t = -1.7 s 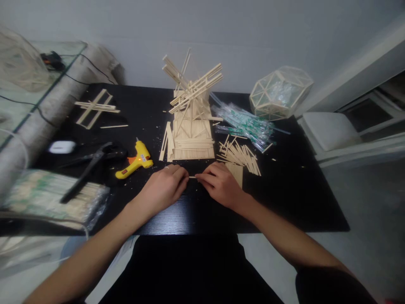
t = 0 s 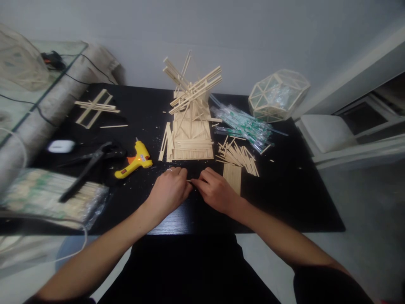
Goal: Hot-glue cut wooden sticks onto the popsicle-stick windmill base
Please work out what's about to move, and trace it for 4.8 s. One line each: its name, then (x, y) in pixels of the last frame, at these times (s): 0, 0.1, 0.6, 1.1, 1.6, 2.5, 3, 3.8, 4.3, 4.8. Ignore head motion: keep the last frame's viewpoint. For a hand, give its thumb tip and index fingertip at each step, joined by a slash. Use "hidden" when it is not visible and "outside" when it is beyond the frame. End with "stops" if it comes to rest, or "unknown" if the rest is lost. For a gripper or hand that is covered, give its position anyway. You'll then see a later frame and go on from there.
single thin wooden stick: (190, 181) (189, 180) (193, 176) (187, 167) hidden hidden hidden hidden (185, 171) (185, 171)
pair of wooden sticks: hidden hidden hidden hidden hidden (191, 147) (193, 150) (195, 177) (193, 186) (192, 184)
left hand: (185, 180)/(183, 183) (181, 177)/(180, 180) (178, 168)/(181, 170) (175, 169)/(174, 172) (163, 154)/(159, 161) (115, 167)/(114, 171) (117, 169)/(116, 173) (185, 195)/(185, 173) (196, 232)/(197, 168) (191, 214)/(191, 163)
right hand: (196, 181)/(192, 186) (197, 180)/(193, 184) (197, 177)/(193, 176) (199, 174)/(195, 167) (205, 168)/(200, 157) (197, 154)/(192, 155) (198, 156)/(198, 159) (191, 173)/(192, 172) (190, 183)/(190, 178) (189, 186)/(190, 181)

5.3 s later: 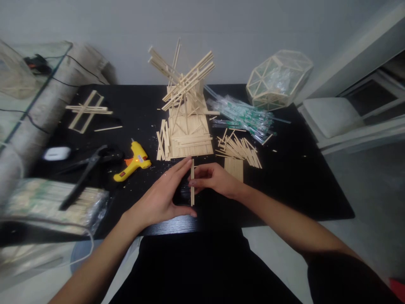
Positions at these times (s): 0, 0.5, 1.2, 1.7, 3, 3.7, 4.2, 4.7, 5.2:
pair of wooden sticks: (192, 182) (195, 175) (195, 172) (195, 174) (194, 174) (194, 174) (192, 180) (192, 181) (187, 176)
left hand: (195, 213)/(192, 160) (190, 193)/(190, 191) (192, 191)/(188, 197) (161, 172)/(163, 186) (153, 190)/(154, 186) (157, 178)/(158, 173) (184, 175)/(184, 168) (193, 183)/(192, 181) (186, 181)/(186, 178)
right hand: (189, 186)/(190, 181) (192, 177)/(193, 173) (191, 176)/(192, 172) (191, 176)/(192, 173) (190, 176)/(191, 173) (189, 177)/(192, 173) (189, 185)/(190, 180) (187, 186)/(189, 187) (184, 186)/(183, 186)

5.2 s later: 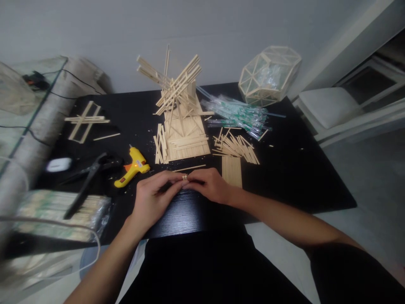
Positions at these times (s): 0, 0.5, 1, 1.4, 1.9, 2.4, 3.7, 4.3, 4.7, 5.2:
single thin wooden stick: (189, 168) (189, 168) (189, 168) (189, 168) (182, 175) (181, 192) (142, 182) (145, 182) stops
pair of wooden sticks: (185, 177) (172, 173) (175, 180) (183, 182) (164, 181) (177, 179) (173, 179) (176, 179) (187, 182) (189, 179)
left hand: (184, 182)/(184, 179) (165, 170)/(162, 169) (168, 186)/(167, 186) (176, 195)/(175, 197) (164, 189)/(162, 196) (178, 187)/(174, 198) (171, 190)/(169, 197) (175, 188)/(173, 197) (185, 189)/(183, 198) (186, 183)/(183, 189)
right hand: (183, 187)/(182, 187) (184, 184)/(182, 182) (189, 177)/(189, 173) (190, 175)/(190, 170) (195, 172)/(189, 173) (186, 188)/(182, 188) (189, 197)/(194, 198) (190, 197)/(193, 197) (196, 173)/(196, 176) (193, 186)/(185, 181)

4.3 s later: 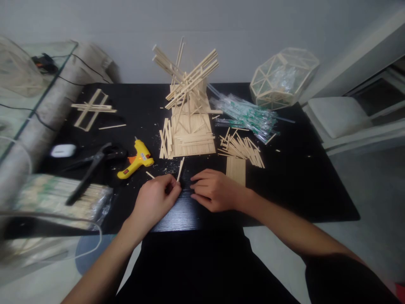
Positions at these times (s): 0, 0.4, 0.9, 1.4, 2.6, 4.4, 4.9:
single thin wooden stick: (151, 176) (172, 188) stops
pair of wooden sticks: (179, 176) (190, 179) (192, 176) stops
left hand: (178, 185)/(175, 193) (187, 186)/(184, 195) (189, 180)/(185, 186) (194, 195)/(196, 176) (193, 191)/(197, 175) unknown
right hand: (193, 194)/(195, 195) (200, 171)/(199, 174) (196, 183)/(188, 178) (198, 189)/(191, 177) (198, 189)/(193, 184) (195, 190)/(192, 185) (195, 190)/(192, 185)

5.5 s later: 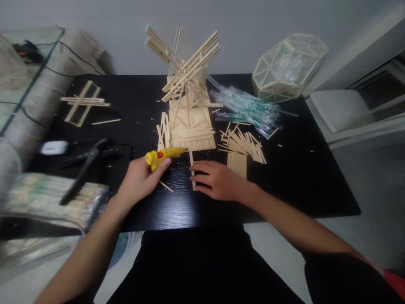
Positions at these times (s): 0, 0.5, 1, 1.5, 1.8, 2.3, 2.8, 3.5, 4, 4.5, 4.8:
yellow hot glue gun: (163, 156) (167, 157) (168, 157) (168, 158) (168, 159) (168, 162) (170, 160) (170, 160) (170, 160) (171, 156) (171, 161)
left hand: (168, 161)/(162, 169) (174, 160)/(163, 171) (174, 160)/(165, 169) (174, 161)/(165, 170) (175, 163)/(167, 170) (175, 166)/(165, 175) (178, 164)/(169, 171) (178, 165)/(174, 167) (179, 164)/(171, 171) (178, 160)/(166, 170) (179, 165)/(166, 177)

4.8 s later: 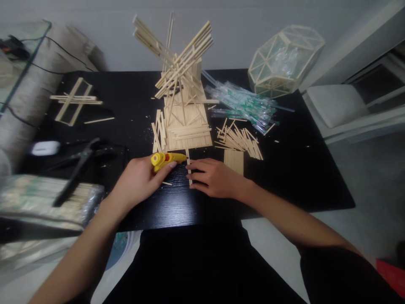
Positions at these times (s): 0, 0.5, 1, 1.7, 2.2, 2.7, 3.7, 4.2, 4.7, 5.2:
yellow hot glue gun: (166, 160) (164, 157) (166, 157) (166, 152) (165, 156) (166, 152) (107, 141) (127, 146) (122, 151) (122, 151)
left hand: (175, 163)/(162, 176) (173, 161)/(159, 174) (175, 161)/(153, 177) (173, 157)/(156, 169) (174, 161)/(158, 174) (173, 157)/(162, 167) (109, 153)/(106, 147) (131, 156)/(126, 144) (187, 184)/(186, 160) (189, 186)/(188, 156)
right hand: (190, 185)/(187, 179) (190, 185)/(187, 180) (190, 185)/(187, 179) (190, 185)/(188, 179) (190, 185)/(187, 179) (190, 185)/(187, 179) (190, 185)/(187, 180) (191, 185)/(186, 180) (190, 189)/(187, 178) (195, 179)/(193, 166)

